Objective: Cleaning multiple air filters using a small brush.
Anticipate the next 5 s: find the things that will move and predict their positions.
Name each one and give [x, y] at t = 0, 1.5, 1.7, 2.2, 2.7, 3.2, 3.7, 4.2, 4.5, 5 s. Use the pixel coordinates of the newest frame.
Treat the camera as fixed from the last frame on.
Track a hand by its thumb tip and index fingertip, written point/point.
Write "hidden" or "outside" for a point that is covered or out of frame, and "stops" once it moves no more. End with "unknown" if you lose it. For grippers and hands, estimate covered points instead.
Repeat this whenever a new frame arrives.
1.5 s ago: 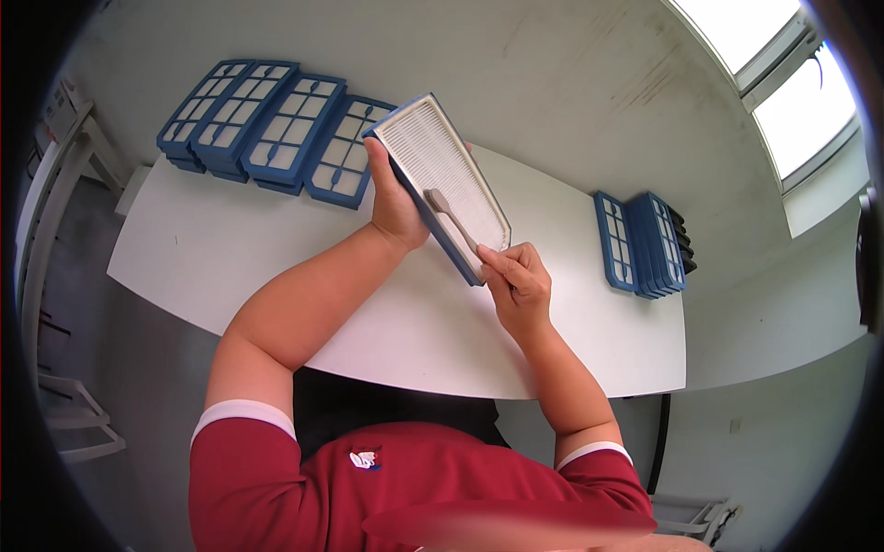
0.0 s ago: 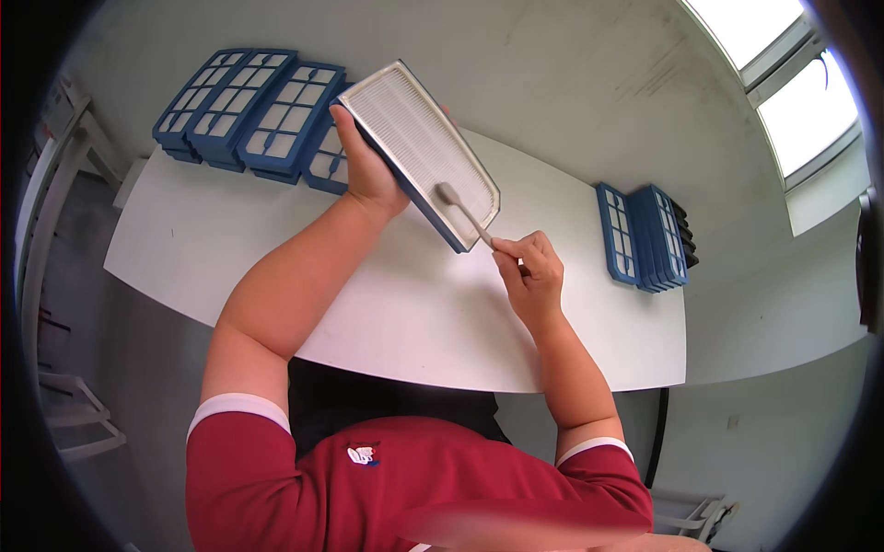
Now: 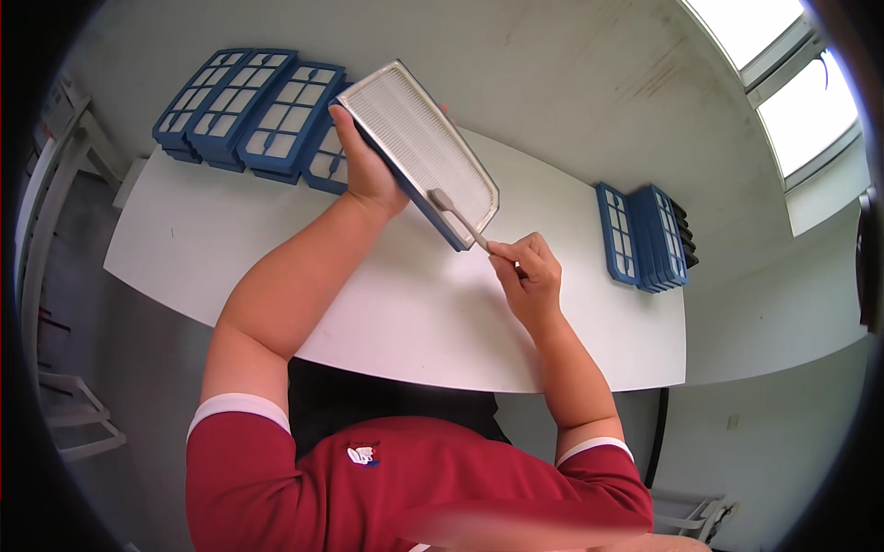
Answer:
gray toothbrush: [470, 228] [507, 208] [506, 209] [479, 231] [534, 199] [522, 199] [520, 204] [575, 199] [625, 233] [558, 210]
blue-framed air filter: [417, 152] [411, 143] [409, 142] [391, 129] [428, 165] [484, 202] [314, 76] [296, 96] [310, 93] [310, 93]
blue-framed air filter: [619, 233] [619, 233] [619, 233] [619, 233] [619, 233] [619, 233] [619, 233] [619, 233] [623, 229] [547, 201]
left hand: [325, 108]/[415, 85] [312, 101]/[407, 78] [312, 100]/[409, 78] [290, 98]/[378, 67] [353, 95]/[436, 94] [515, 180]/[494, 131] [342, 91]/[320, 50] [328, 99]/[305, 64] [460, 170]/[455, 117] [450, 161]/[448, 163]
right hand: [498, 254]/[496, 243] [525, 237]/[525, 232] [524, 237]/[524, 233] [504, 254]/[505, 249] [537, 227]/[536, 218] [516, 233]/[511, 225] [516, 232]/[508, 221] [555, 227]/[551, 219] [613, 255]/[624, 248] [558, 251]/[564, 242]

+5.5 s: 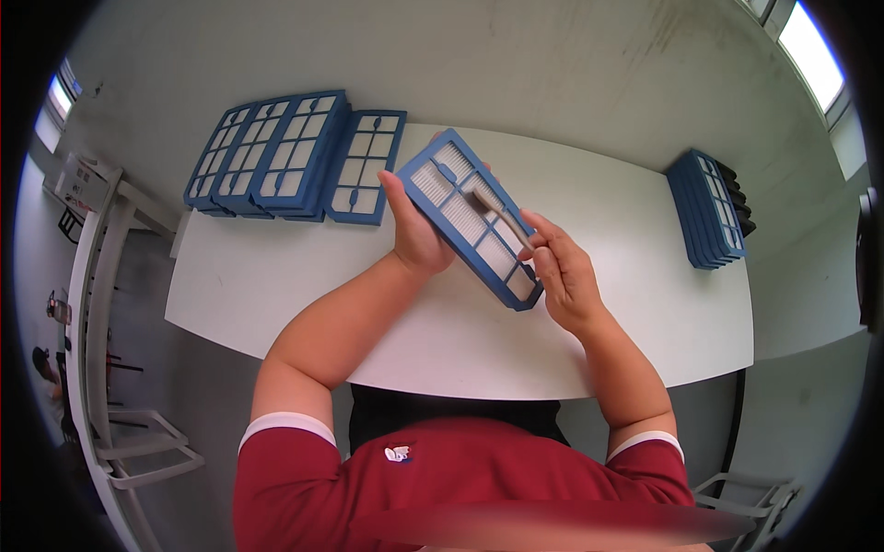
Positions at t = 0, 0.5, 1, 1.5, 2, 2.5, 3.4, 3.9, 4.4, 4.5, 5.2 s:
gray toothbrush: [510, 225] [479, 213] [467, 229] [467, 232] [482, 223] [481, 226] [487, 224] [473, 236] [489, 223] [485, 222] [493, 222]
blue-framed air filter: [472, 218] [473, 210] [471, 210] [464, 210] [457, 206] [456, 205] [446, 192] [436, 184] [433, 182] [429, 180] [416, 168]
left hand: [369, 174]/[464, 151] [365, 199]/[442, 135] [363, 193]/[447, 133] [356, 180]/[440, 133] [350, 174]/[442, 138] [347, 174]/[439, 135] [329, 160]/[424, 120] [315, 159]/[408, 111] [310, 157]/[398, 109] [307, 157]/[393, 108] [292, 153]/[377, 100]
right hand: [522, 264]/[516, 226] [519, 253]/[502, 227] [509, 266]/[491, 245] [508, 269]/[492, 252] [517, 256]/[504, 240] [513, 262]/[500, 242] [519, 256]/[506, 238] [511, 269]/[496, 255] [521, 254]/[511, 236] [520, 256]/[507, 239] [527, 254]/[515, 237]

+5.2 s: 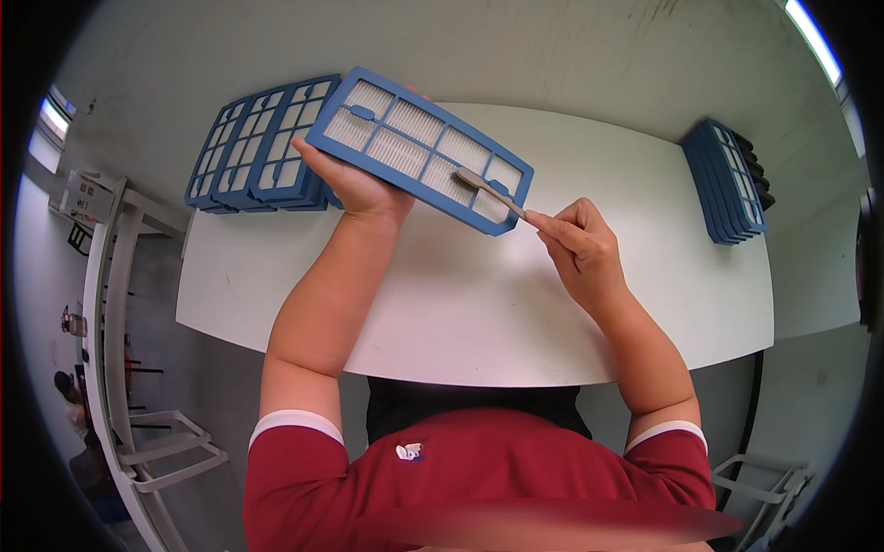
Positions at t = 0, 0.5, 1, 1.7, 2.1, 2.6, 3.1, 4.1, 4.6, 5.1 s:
gray toothbrush: [504, 200] [502, 210] [512, 195] [528, 186] [526, 191] [522, 199] [534, 186] [512, 199] [528, 184] [511, 192]
blue-framed air filter: [418, 148] [400, 140] [397, 138] [410, 147] [411, 150] [402, 144] [424, 152] [428, 156] [445, 167] [452, 174]
left hand: [286, 143]/[372, 80] [269, 150]/[348, 75] [268, 149]/[348, 74] [278, 142]/[361, 79] [279, 142]/[365, 80] [274, 143]/[354, 81] [290, 143]/[380, 82] [297, 142]/[387, 85] [317, 146]/[410, 93] [327, 153]/[425, 98]
right hand: [542, 233]/[528, 215] [541, 238]/[525, 223] [553, 221]/[540, 208] [559, 222]/[551, 209] [558, 221]/[550, 210] [560, 226]/[551, 213] [564, 214]/[560, 202] [548, 228]/[542, 216] [559, 218]/[554, 205] [547, 227]/[541, 213]

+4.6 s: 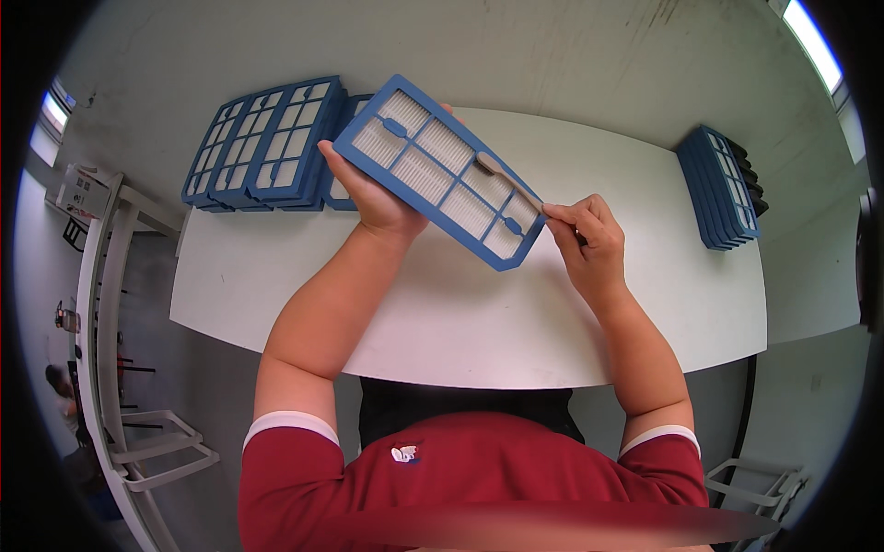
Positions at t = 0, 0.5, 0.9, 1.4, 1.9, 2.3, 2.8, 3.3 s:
gray toothbrush: [522, 188] [505, 195] [520, 184] [504, 198] [526, 180] [513, 187] [513, 212] [572, 165]
blue-framed air filter: [441, 170] [447, 177] [459, 186] [464, 192] [480, 206] [493, 210] [471, 188] [481, 186]
left hand: [315, 146]/[408, 96] [325, 153]/[423, 101] [342, 156]/[441, 110] [354, 159]/[452, 118] [371, 170]/[480, 134] [381, 173]/[492, 143] [363, 142]/[437, 127] [361, 133]/[439, 119]
right hand: [552, 222]/[548, 209] [540, 230]/[535, 216] [550, 220]/[546, 206] [539, 232]/[534, 218] [552, 218]/[549, 204] [546, 224]/[544, 209] [527, 252]/[536, 212] [565, 214]/[571, 183]

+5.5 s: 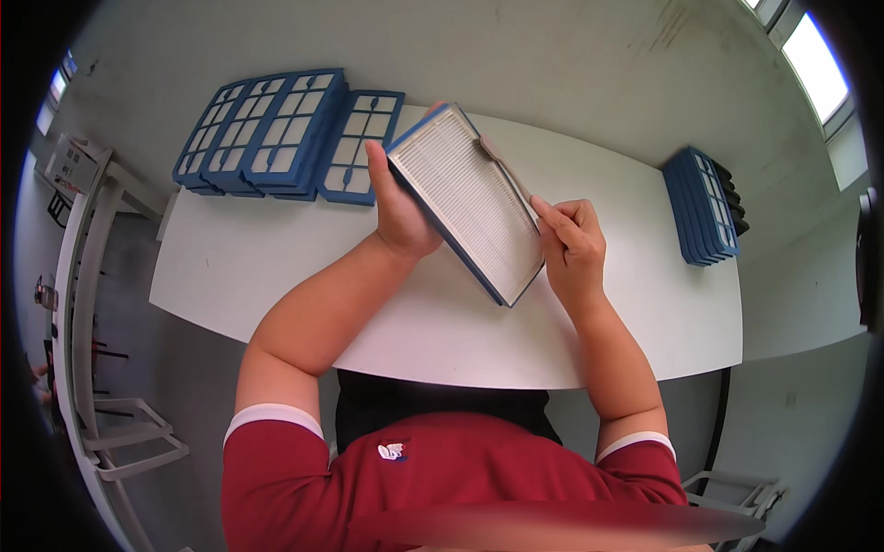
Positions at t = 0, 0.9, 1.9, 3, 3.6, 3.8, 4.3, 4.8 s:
gray toothbrush: [515, 181] [510, 187] [501, 201] [487, 215] [514, 191] [496, 208] [518, 190] [487, 222]
blue-framed air filter: [468, 201] [455, 193] [434, 178] [417, 161] [416, 161] [405, 154] [405, 153] [383, 143]
left hand: [357, 140]/[449, 110] [342, 136]/[445, 110] [322, 131]/[415, 97] [304, 130]/[385, 85] [298, 131]/[382, 88] [285, 134]/[366, 82] [281, 134]/[361, 79] [265, 139]/[336, 78]
right hand: [538, 222]/[530, 202] [536, 223]/[528, 204] [530, 232]/[520, 215] [519, 243]/[507, 228] [540, 225]/[530, 207] [526, 238]/[515, 221] [541, 223]/[534, 206] [523, 247]/[510, 234]

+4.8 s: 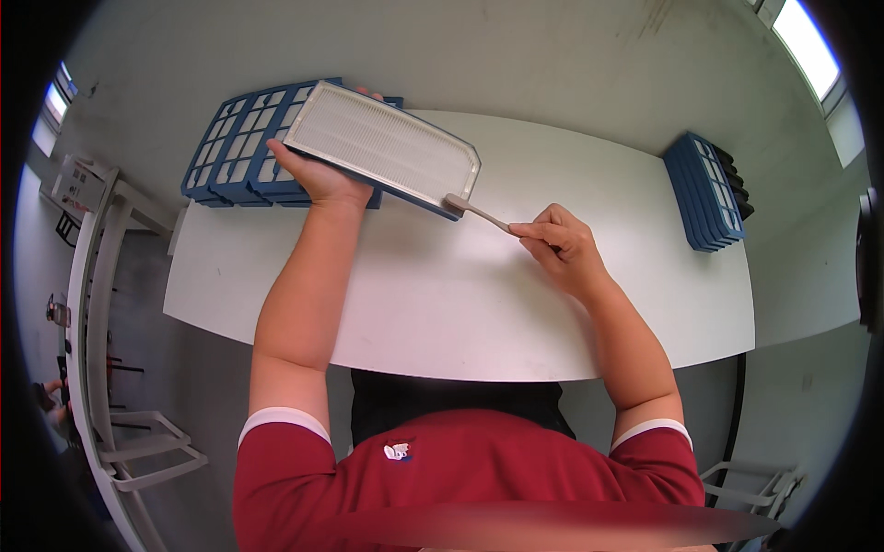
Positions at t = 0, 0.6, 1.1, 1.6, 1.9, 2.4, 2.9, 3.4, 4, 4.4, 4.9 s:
gray toothbrush: [490, 218] [530, 183] [548, 179] [544, 177] [541, 175] [538, 185] [542, 175] [630, 153] [727, 185] [714, 174] [557, 192]
blue-framed air filter: [383, 146] [457, 193] [352, 73] [295, 119] [299, 123] [290, 121] stops
blue-framed air filter: [717, 185] [717, 185] [717, 185] [717, 185] [717, 185] [717, 185] [717, 185] [717, 185] [714, 177] [689, 149] [510, 164]
left hand: [270, 149]/[335, 87] [368, 133]/[445, 116] [380, 83]/[359, 53] [314, 133]/[279, 112] [318, 133]/[281, 115] [345, 76]/[301, 21] [593, 385]/[615, 362] [604, 342]/[653, 366] [587, 404]/[583, 420] [530, 125]/[538, 82] [416, 125]/[496, 106]
right hand: [527, 241]/[513, 228] [532, 220]/[521, 217] [548, 204]/[530, 201] [549, 205]/[528, 202] [548, 203]/[527, 201] [540, 210]/[523, 201] [544, 206]/[529, 191] [624, 197]/[615, 185] [715, 203]/[734, 218] [690, 210]/[713, 215] [550, 236]/[572, 206]

